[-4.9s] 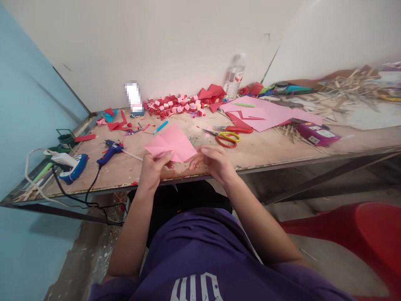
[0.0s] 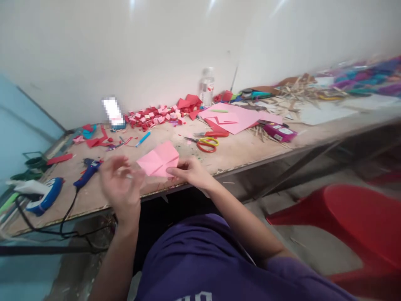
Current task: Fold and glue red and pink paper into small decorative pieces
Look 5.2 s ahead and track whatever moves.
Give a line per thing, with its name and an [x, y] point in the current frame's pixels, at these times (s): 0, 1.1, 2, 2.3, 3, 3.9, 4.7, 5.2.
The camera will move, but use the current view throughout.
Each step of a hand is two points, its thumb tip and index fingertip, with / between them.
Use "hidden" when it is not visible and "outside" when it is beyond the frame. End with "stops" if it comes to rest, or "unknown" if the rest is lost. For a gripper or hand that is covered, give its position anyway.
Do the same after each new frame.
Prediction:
left hand: [150, 166]/[127, 150] [165, 170]/[162, 171] [164, 171]/[160, 169] [161, 168]/[158, 171] [157, 164]/[155, 168] [159, 165]/[158, 168] stops
right hand: [165, 172]/[169, 177] [162, 174]/[165, 177] [165, 164]/[173, 177] [165, 167]/[170, 179] [163, 175]/[168, 182] [164, 171]/[171, 177] [177, 164]/[168, 162] [176, 165]/[165, 162]

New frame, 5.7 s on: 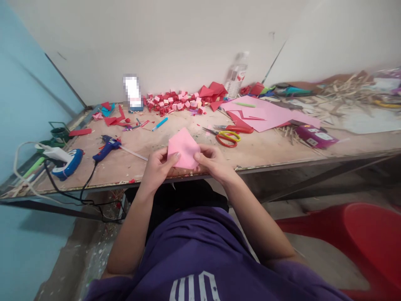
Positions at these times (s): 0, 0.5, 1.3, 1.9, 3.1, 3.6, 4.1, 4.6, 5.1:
small pink origami paper: [184, 150] [187, 155] [182, 152] [181, 153] [175, 148] [181, 150] [181, 151] [183, 154] [183, 154]
left hand: [182, 154]/[182, 155] [190, 164]/[186, 165] [185, 158]/[183, 160] [186, 162]/[183, 164] [179, 152]/[174, 162] [186, 160]/[182, 163] [186, 158]/[183, 161] [186, 162]/[181, 166] [185, 161]/[179, 167]
right hand: [191, 155]/[187, 157] [183, 167]/[196, 169] [186, 161]/[196, 172] [187, 154]/[198, 168] [185, 159]/[189, 168] unknown

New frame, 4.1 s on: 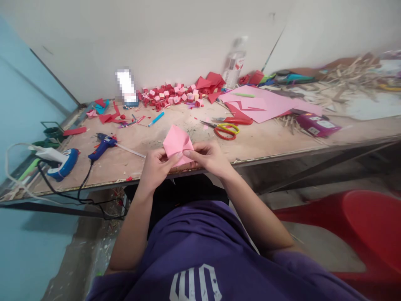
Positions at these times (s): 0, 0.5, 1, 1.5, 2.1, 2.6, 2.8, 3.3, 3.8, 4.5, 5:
small pink origami paper: [178, 145] [180, 149] [180, 149] [173, 141] [176, 142] [185, 134] [185, 133] [187, 136] [177, 149] [180, 157] [182, 160]
left hand: [183, 153]/[180, 157] [183, 157]/[179, 161] [182, 157]/[176, 162] [176, 148]/[174, 155] [179, 149]/[177, 155] [180, 149]/[179, 157] [179, 149]/[178, 158] [182, 152]/[180, 157] [169, 143]/[167, 140] [172, 149]/[171, 147] [172, 146]/[172, 149]
right hand: [182, 153]/[187, 160] [184, 150]/[191, 160] [189, 140]/[195, 156] [182, 153]/[185, 162] [181, 155]/[186, 165] [186, 144]/[191, 160] [186, 146]/[188, 158] [186, 146]/[187, 158] [182, 154]/[185, 163] [184, 147]/[184, 151] [187, 149]/[181, 148]

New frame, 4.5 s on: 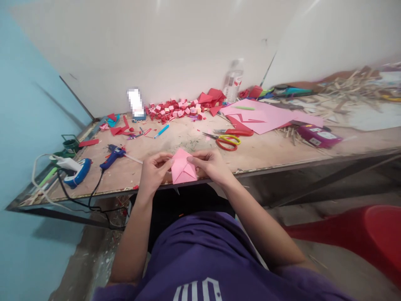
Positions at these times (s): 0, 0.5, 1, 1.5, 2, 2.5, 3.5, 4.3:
small pink origami paper: [183, 167] [184, 171] [183, 173] [184, 172] [186, 172] [183, 177] stops
left hand: [176, 159]/[174, 158] [175, 157]/[175, 160] [180, 162]/[178, 160] [178, 159]/[178, 163] [179, 162]/[181, 164] [181, 165]/[182, 167] [183, 166]/[182, 172] [183, 173]/[178, 178]
right hand: [186, 158]/[186, 162] [189, 160]/[184, 159] [182, 164]/[181, 168] [182, 163]/[185, 168] [184, 160]/[186, 168] [182, 168]/[182, 173] [183, 164]/[186, 169] [184, 163]/[186, 166]

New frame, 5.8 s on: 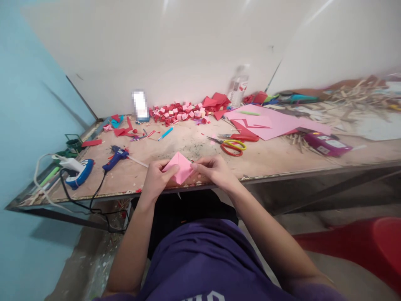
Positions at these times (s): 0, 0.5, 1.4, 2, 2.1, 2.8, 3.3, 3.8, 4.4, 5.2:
small pink origami paper: [179, 168] [179, 166] [183, 166] [184, 166] [183, 168] [184, 168] [183, 167] [187, 168] [186, 165] [185, 168]
left hand: [180, 165]/[177, 171] [179, 164]/[179, 167] [182, 161]/[180, 168] [185, 168]/[181, 171] [186, 168]/[181, 171] [190, 175]/[185, 171] [191, 170]/[185, 168] [184, 166]/[183, 168] [179, 163]/[178, 169] [181, 166]/[181, 160]

